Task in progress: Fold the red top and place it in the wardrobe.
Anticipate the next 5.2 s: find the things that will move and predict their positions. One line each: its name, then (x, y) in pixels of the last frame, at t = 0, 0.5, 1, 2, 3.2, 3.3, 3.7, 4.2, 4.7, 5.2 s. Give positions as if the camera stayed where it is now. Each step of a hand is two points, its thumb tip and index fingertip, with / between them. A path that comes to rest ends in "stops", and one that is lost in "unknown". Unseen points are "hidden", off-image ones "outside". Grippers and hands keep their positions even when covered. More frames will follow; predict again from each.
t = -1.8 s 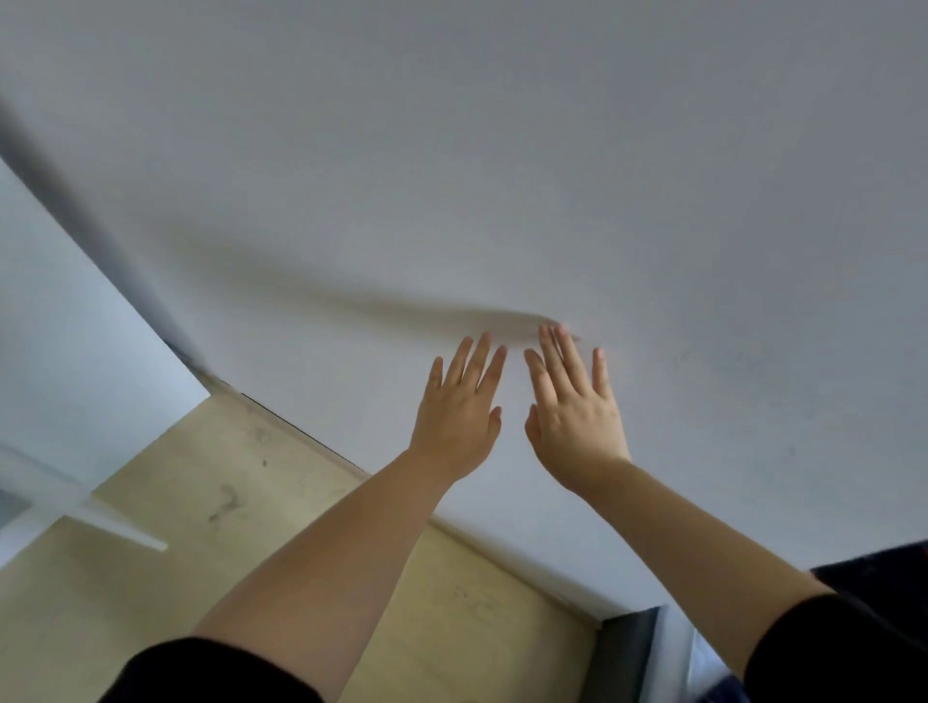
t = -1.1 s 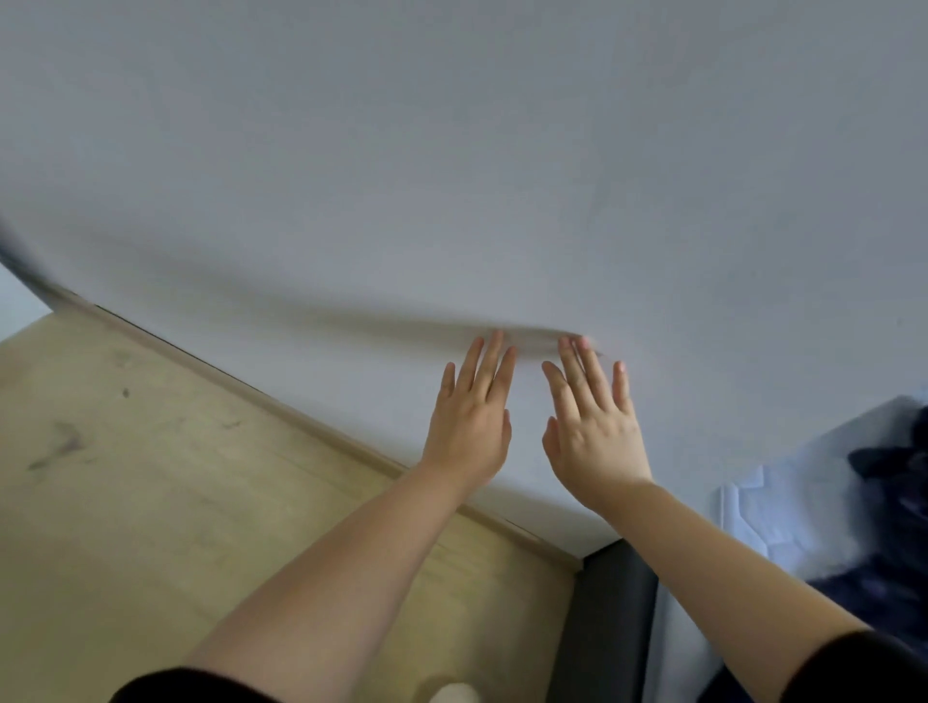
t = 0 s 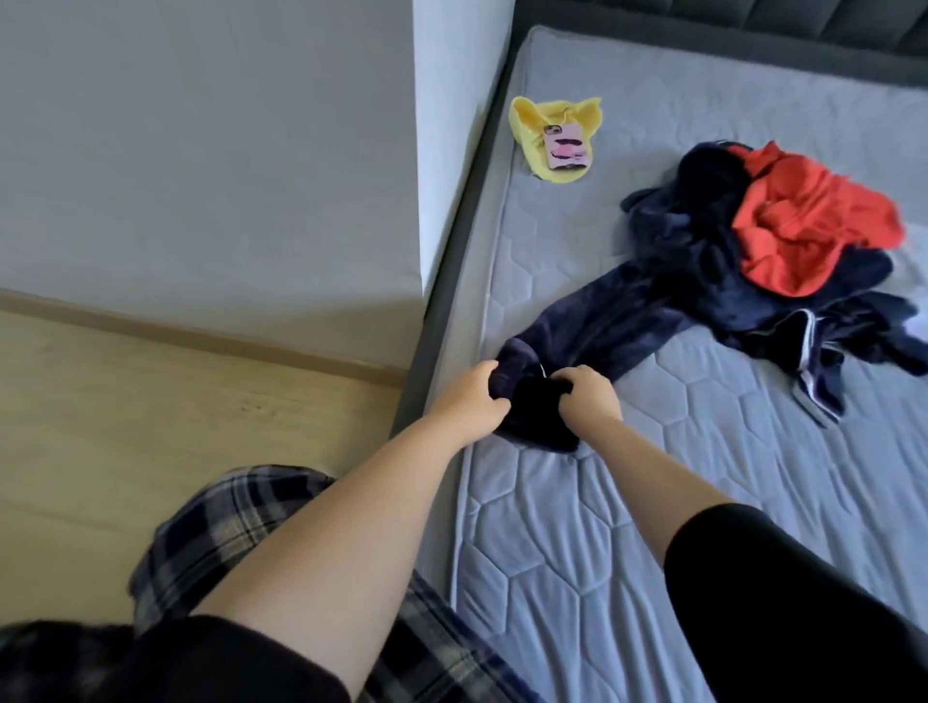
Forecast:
red polo shirt: (805, 217) (805, 217) (805, 217) (805, 217) (591, 319) (571, 330) (534, 394) (552, 427) (523, 415) (319, 205)
navy fleece garment: (660, 283) (650, 294) (618, 292) (444, 359) (465, 312) (469, 307) (487, 288) (196, 390) stops
left hand: (505, 394)/(497, 359) (478, 395)/(504, 394) (414, 336)/(423, 346) (356, 323)/(368, 330) (422, 320)/(425, 347) (421, 320)/(423, 348) (419, 380)/(423, 381) (463, 380)/(460, 361) (431, 368)/(435, 333) outside
right hand: (572, 398)/(548, 378) (582, 398)/(574, 355) (503, 373)/(502, 378) (462, 363)/(422, 352) (532, 372)/(532, 353) (523, 375)/(530, 382) (504, 345)/(480, 302) (505, 415)/(527, 415) (470, 331)/(489, 351) outside

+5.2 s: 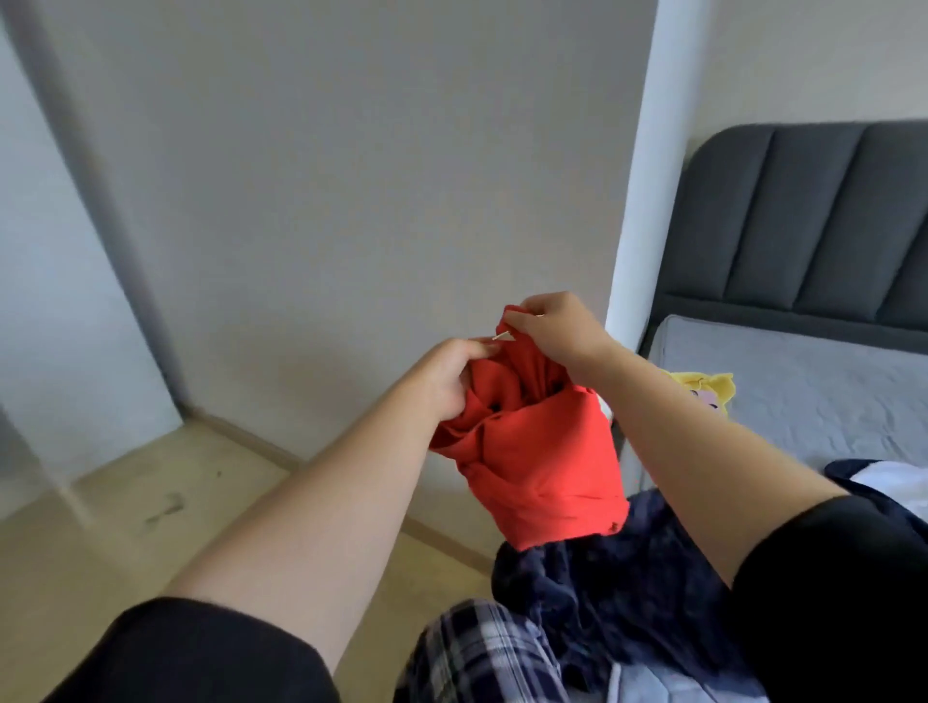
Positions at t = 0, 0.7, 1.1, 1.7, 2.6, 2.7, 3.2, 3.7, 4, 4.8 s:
red polo shirt: (536, 449) (300, 358) (276, 408) (266, 446) (304, 434) (310, 426) (320, 429) (374, 420) (481, 420) (817, 614)
left hand: (497, 353)/(517, 345) (194, 168)/(174, 171) (136, 259)/(140, 274) (142, 311)/(153, 337) (239, 345)/(228, 350) (227, 316)/(218, 325) (296, 345)/(281, 357) (360, 332)/(352, 343) (436, 217)/(419, 244) (720, 324)/(726, 335)
right hand: (507, 318)/(506, 339) (310, 176)/(309, 162) (387, 247)/(384, 242) (384, 286)/(377, 294) (387, 304)/(401, 306) (393, 289)/(404, 299) (377, 330)/(382, 341) (408, 313)/(409, 313) (499, 178)/(491, 191) (824, 278)/(841, 313)

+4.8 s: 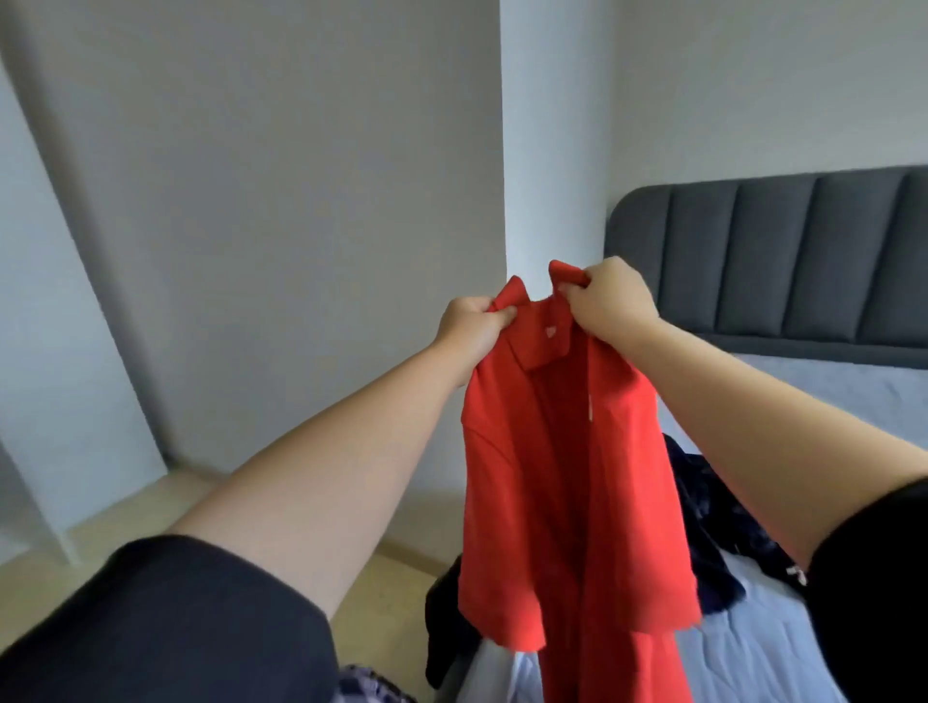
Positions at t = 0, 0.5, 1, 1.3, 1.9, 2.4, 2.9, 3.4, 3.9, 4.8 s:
red polo shirt: (573, 486) (570, 584) (587, 647) (586, 654) (599, 636) (592, 631) (590, 620) (598, 658) (606, 666) (629, 661)
left hand: (512, 315)/(518, 322) (492, 450)/(484, 462) (550, 596)/(551, 566) (564, 671)/(566, 641) outside outside outside outside (540, 691)/outside outside
right hand: (565, 283)/(579, 303) (617, 439)/(632, 442) (615, 570)/(624, 551) (605, 663)/(635, 671) (734, 655)/(756, 680) (750, 689)/(741, 660) outside outside (714, 675)/(727, 683) outside

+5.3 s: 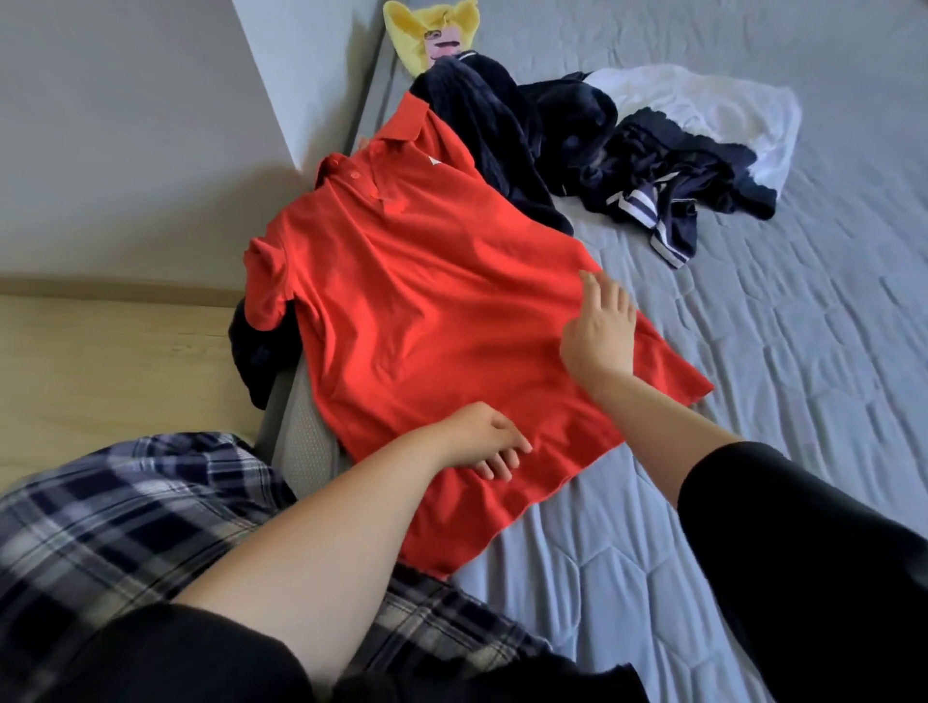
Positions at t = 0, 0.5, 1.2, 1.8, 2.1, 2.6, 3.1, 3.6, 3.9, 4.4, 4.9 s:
red polo shirt: (450, 333) (437, 355) (409, 321) (414, 318) (412, 309) (419, 309) (450, 313) (454, 308) (459, 305) (481, 320) (485, 314)
left hand: (520, 446)/(526, 457) (266, 323)/(284, 330) (196, 306)/(203, 307) (281, 264)/(280, 248) (298, 309)/(264, 272) (328, 275)/(321, 235) (398, 275)/(389, 231) (398, 278)/(387, 232) (401, 277)/(394, 223) (467, 288)/(478, 232) (474, 284)/(496, 224)
right hand: (584, 327)/(590, 278) (363, 255)/(361, 202) (348, 262)/(357, 249) (377, 219)/(377, 231) (351, 229)/(353, 231) (411, 171)/(406, 171) (469, 211)/(485, 211) (502, 185)/(508, 200) (549, 123)/(571, 132) (627, 128)/(637, 142) (586, 116)/(590, 122)

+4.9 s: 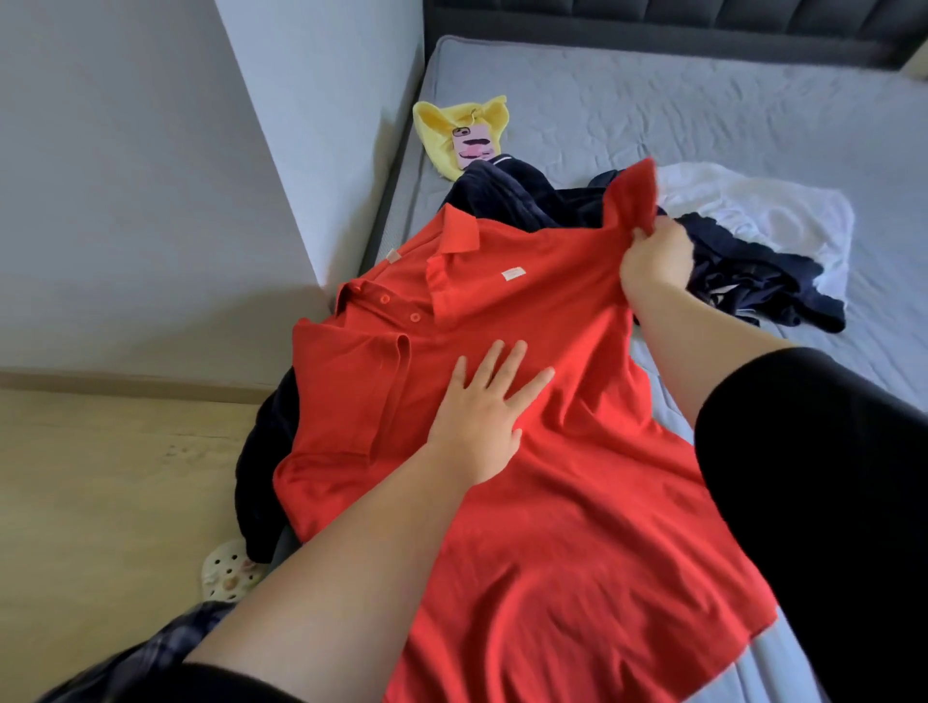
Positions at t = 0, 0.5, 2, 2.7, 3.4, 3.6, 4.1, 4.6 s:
red polo shirt: (529, 457) (513, 457) (476, 427) (516, 507) (499, 509) (501, 506) (499, 494) (510, 497)
left hand: (518, 424)/(546, 361) (456, 387)/(482, 367) (322, 321)/(308, 316) (336, 440)/(343, 421) (413, 475)/(438, 423) (429, 463)/(431, 420) (381, 429)/(365, 383) (377, 436)/(353, 398)
right hand: (641, 237)/(643, 241) (508, 280)/(530, 308) (452, 229)/(459, 227) (560, 373)/(547, 349) (560, 397)/(550, 377) (561, 406)/(544, 377) (525, 347)/(537, 312) (515, 341)/(493, 327)

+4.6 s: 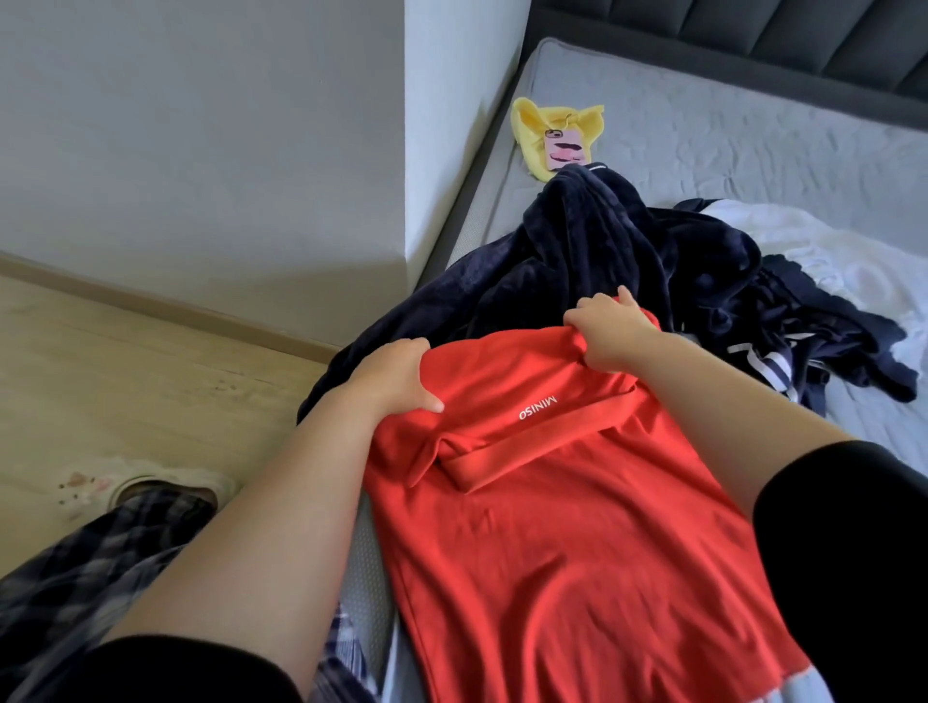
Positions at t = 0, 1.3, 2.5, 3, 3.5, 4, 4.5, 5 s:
red polo shirt: (558, 493) (545, 481) (536, 474) (557, 464) (566, 493) (512, 514) (510, 533) (502, 525)
left hand: (442, 408)/(424, 367) (481, 572)/(487, 561) (513, 496)/(491, 428) (577, 590)/(588, 496) (566, 497)/(574, 469) (471, 395)/(479, 406) (448, 523)/(470, 486) (413, 537)/(438, 502)
right hand: (588, 345)/(567, 327) (666, 501)/(656, 464) (676, 386)/(709, 395) (682, 439)/(701, 431) (670, 410)/(695, 402) (546, 443)/(535, 440) (509, 399)/(482, 413) (488, 376)/(533, 405)

